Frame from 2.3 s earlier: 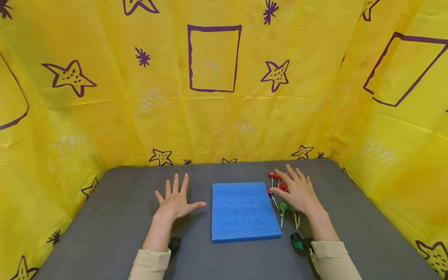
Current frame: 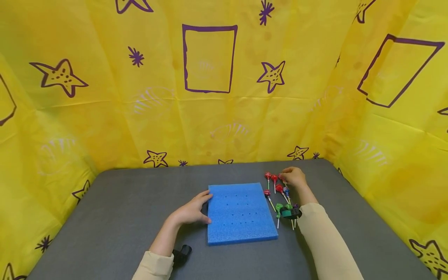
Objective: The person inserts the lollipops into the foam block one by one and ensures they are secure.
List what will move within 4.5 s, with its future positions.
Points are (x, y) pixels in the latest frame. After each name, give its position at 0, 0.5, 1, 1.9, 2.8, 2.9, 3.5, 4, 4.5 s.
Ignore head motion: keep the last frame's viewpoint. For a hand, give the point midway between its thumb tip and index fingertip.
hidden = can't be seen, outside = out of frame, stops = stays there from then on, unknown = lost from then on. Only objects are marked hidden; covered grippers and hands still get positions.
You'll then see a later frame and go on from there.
pink lollipop with white stick: (282, 177) (281, 176) (280, 176) (282, 176) (284, 166) (282, 164) (252, 166) (238, 175) (232, 180)
right hand: (281, 175) (280, 176) (280, 176) (280, 176) (283, 164) (280, 162) (249, 166) (235, 175) (229, 181)

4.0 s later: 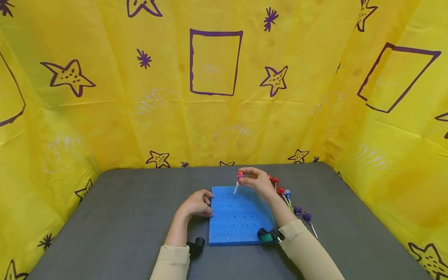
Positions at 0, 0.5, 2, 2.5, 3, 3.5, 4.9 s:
pink lollipop with white stick: (240, 176) (234, 181) (232, 185) stops
right hand: (238, 176) (232, 182) (228, 186) (233, 182) (246, 176) (263, 172) (275, 172)

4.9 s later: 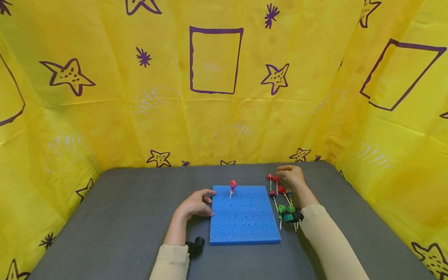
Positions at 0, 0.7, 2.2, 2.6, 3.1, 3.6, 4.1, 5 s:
red lollipop with white stick: (277, 179) (277, 179) (278, 178) (279, 171) (276, 166) (268, 164) (262, 165) (253, 173)
right hand: (277, 171) (275, 177) (275, 176) (276, 169) (273, 164) (265, 163) (260, 164) (250, 172)

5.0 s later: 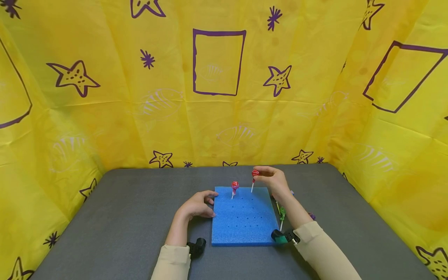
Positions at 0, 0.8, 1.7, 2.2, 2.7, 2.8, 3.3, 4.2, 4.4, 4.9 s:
red lollipop with white stick: (255, 174) (249, 182) (245, 187) stops
right hand: (252, 173) (245, 183) (243, 187) (243, 187) (244, 186) (245, 185) (251, 179) (268, 167) (269, 166) (272, 171)

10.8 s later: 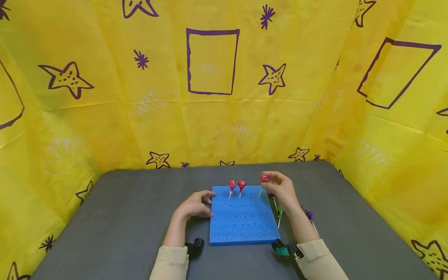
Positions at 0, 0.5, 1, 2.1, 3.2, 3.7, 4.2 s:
red lollipop with green stick: (264, 179) (258, 182) (255, 184) (252, 187) (249, 184) stops
right hand: (261, 180) (255, 183) (252, 185) (249, 187) (261, 181) (284, 175) (289, 182)

